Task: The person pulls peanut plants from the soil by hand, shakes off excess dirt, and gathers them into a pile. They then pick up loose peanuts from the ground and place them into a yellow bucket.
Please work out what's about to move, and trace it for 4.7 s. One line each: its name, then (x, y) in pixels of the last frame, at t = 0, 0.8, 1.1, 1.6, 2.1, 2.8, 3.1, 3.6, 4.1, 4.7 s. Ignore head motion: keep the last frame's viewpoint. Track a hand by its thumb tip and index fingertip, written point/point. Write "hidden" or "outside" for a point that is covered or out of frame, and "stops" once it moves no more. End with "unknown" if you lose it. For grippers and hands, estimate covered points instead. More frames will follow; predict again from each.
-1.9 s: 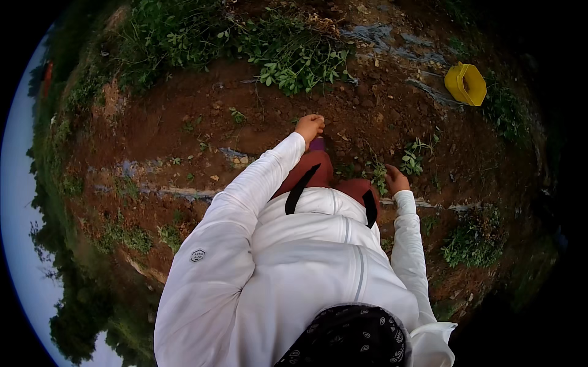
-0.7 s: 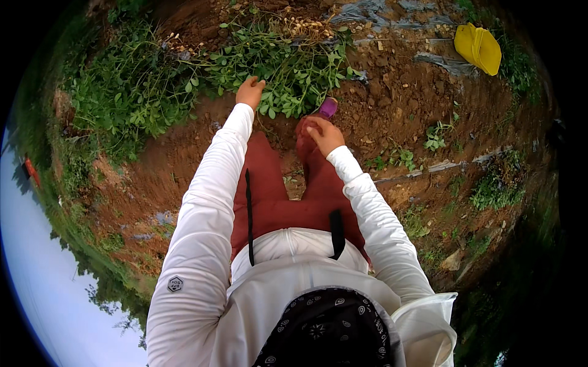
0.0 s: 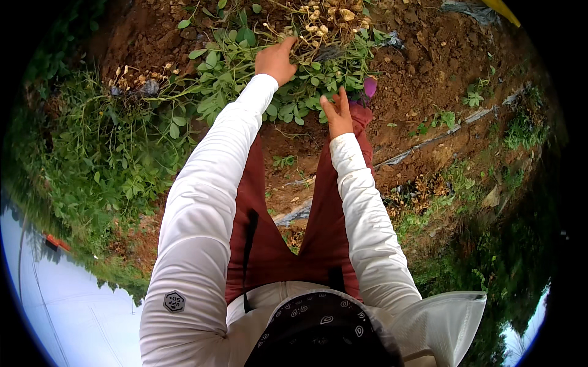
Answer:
leafy peanut plant with pods: (299, 60) (300, 92) (322, 88) (319, 83) (305, 75) (327, 81) (346, 85) (378, 104) (326, 89) (363, 67)
left hand: (293, 65)/(292, 39) outside (284, 30)/(274, 27) (313, 140)/(303, 78) (309, 81)/(308, 70) (356, 92)/(348, 77) (381, 109)/(369, 92) (373, 143)/(374, 86) (325, 125)/(324, 120) (337, 113)/(333, 106)
right hand: (322, 99)/(343, 89) (359, 113)/(356, 95) (403, 75)/(394, 65) (380, 66)/(367, 58) (313, 113)/(316, 94) (311, 128)/(332, 116) (322, 140)/(339, 126) (422, 106)/(411, 97) (335, 88)/(337, 93) (375, 69)/(375, 71)

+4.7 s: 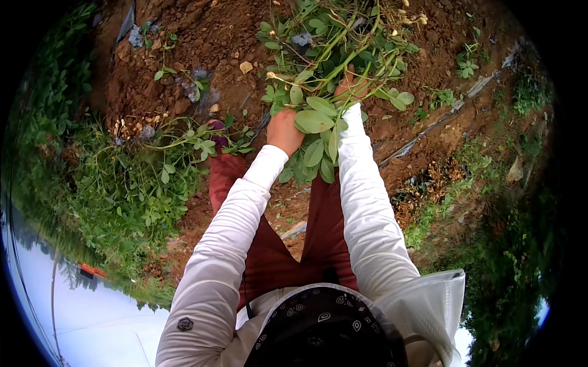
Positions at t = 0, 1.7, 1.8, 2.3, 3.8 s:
leafy peanut plant with pods: (333, 69) (279, 365) (316, 351) outside (326, 345)
right hand: (340, 69)/(343, 70) (274, 281)/(264, 299) (302, 290)/(318, 291) outside (308, 306)/(346, 307)

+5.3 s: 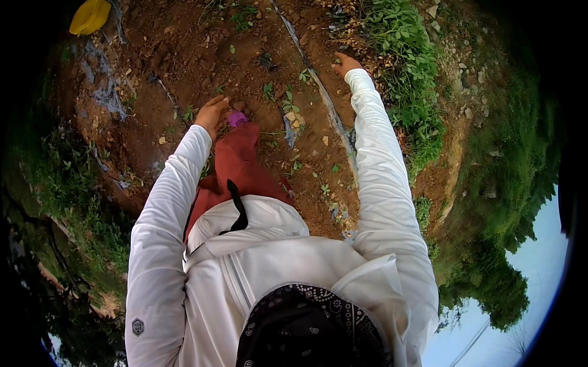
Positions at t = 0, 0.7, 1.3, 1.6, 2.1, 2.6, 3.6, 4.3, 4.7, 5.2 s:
peanut plant with long root and black plastic: hidden (174, 232) (174, 232) (178, 235) (171, 239) (170, 232) (164, 221) (161, 206) (157, 209) (165, 207)
left hand: (227, 99)/(224, 97) (174, 213)/(171, 214) (168, 226)/(164, 226) (178, 231)/(180, 232) (187, 233)/(187, 233) (156, 216)/(149, 211) (181, 213)/(178, 203) (137, 193)/(133, 187) (158, 210)/(168, 195) (170, 198)/(170, 193)
right hand: (334, 65)/(338, 54) (188, 181)/(186, 174) (175, 204)/(166, 201) (182, 214)/(178, 203) (186, 224)/(187, 221) (185, 216)/(183, 211) (179, 196)/(181, 190) (178, 175)/(171, 167) (165, 184)/(165, 178) (174, 195)/(180, 178)

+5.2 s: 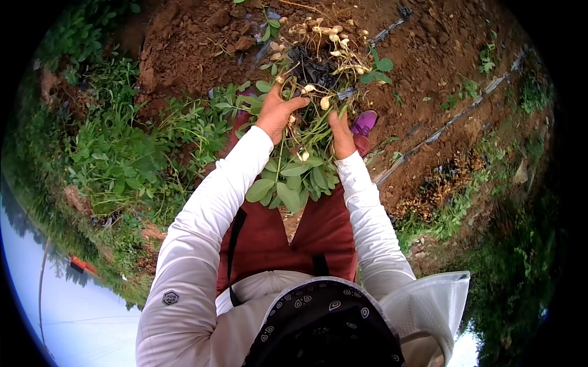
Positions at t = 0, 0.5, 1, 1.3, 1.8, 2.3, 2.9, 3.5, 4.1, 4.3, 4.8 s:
peanut plant with long root and black plastic: (308, 106) (299, 110) (269, 71) (254, 33) (243, 28) (256, 25) (273, 38) (294, 83) (326, 103) (322, 100) (324, 106)
left hand: (311, 100)/(291, 79) (291, 111)/(299, 109) (238, 73)/(240, 67) (183, 95)/(193, 84) (180, 118)/(190, 111) (173, 108)/(182, 102) (160, 92)/(166, 88) (132, 27)/(133, 23) (262, 69)/(260, 43) (261, 65)/(264, 41) (254, 64)/(241, 48)
right hand: (327, 112)/(333, 99) (289, 165)/(290, 143) (272, 100)/(284, 77) (256, 57)/(256, 31) (234, 35)/(226, 13) (246, 37)/(246, 29) (269, 51)/(267, 36) (323, 119)/(328, 105) (347, 145)/(352, 135) (350, 142)/(353, 133) (341, 143)/(346, 129)

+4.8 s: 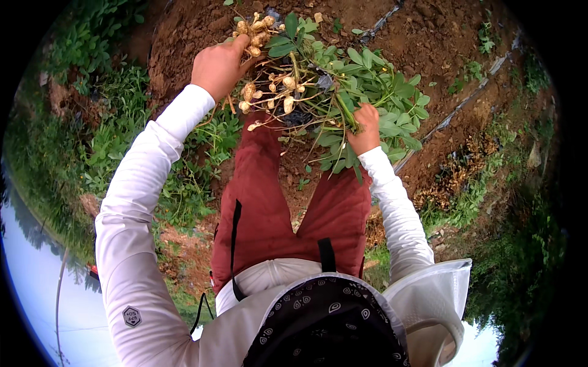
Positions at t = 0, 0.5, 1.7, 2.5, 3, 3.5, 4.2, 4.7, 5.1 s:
peanut plant with long root and black plastic: (326, 92) (346, 72) (390, 94) (447, 135) (463, 157) (464, 167) (462, 243) (458, 216) (470, 204)
left hand: (253, 58)/(239, 45) (206, 65)/(194, 54) (297, 45)/(284, 38) (410, 48)/(389, 22) (438, 106)/(429, 84) (453, 106)/(445, 86) (429, 221)/(436, 210) (422, 146)/(418, 133) (411, 77)/(401, 64)
right hand: (347, 127)/(349, 113) (348, 94)/(344, 79) (396, 129)/(405, 118) (406, 148)/(417, 138) (433, 164)/(438, 160) (427, 160)/(429, 163) (437, 269)/(439, 270) (417, 219)/(420, 219) (416, 109)/(416, 100)

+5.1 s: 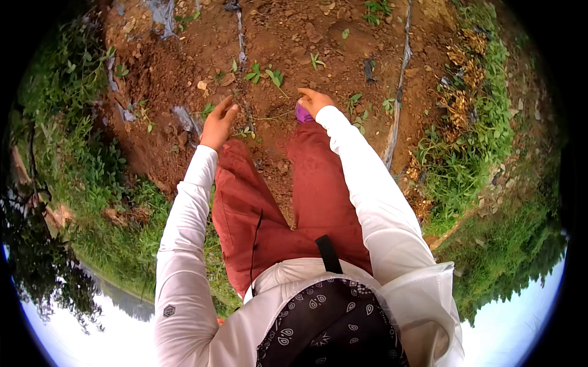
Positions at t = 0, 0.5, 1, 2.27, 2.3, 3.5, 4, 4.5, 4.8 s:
loose peanut pod: hidden hidden hidden (172, 93) (169, 94) (166, 92) (157, 103) (160, 104) (161, 102)
small peanut pod with stem: hidden hidden hidden hidden hidden hidden (143, 112) (153, 100) (154, 98)
left hand: (235, 107)/(231, 97) (186, 132)/(188, 127) (158, 137)/(161, 136) (172, 92)/(173, 92) (168, 94)/(168, 94) (153, 105)/(158, 106) (148, 116)/(154, 119) (148, 108)/(153, 110) (149, 112)/(153, 111)
right hand: (301, 101)/(300, 89) (229, 83)/(230, 73) (165, 86)/(162, 81) (178, 66)/(171, 65) (179, 67)/(172, 65) (160, 92)/(165, 95) (150, 103)/(156, 107) (154, 104)/(157, 108) (155, 102)/(158, 106)

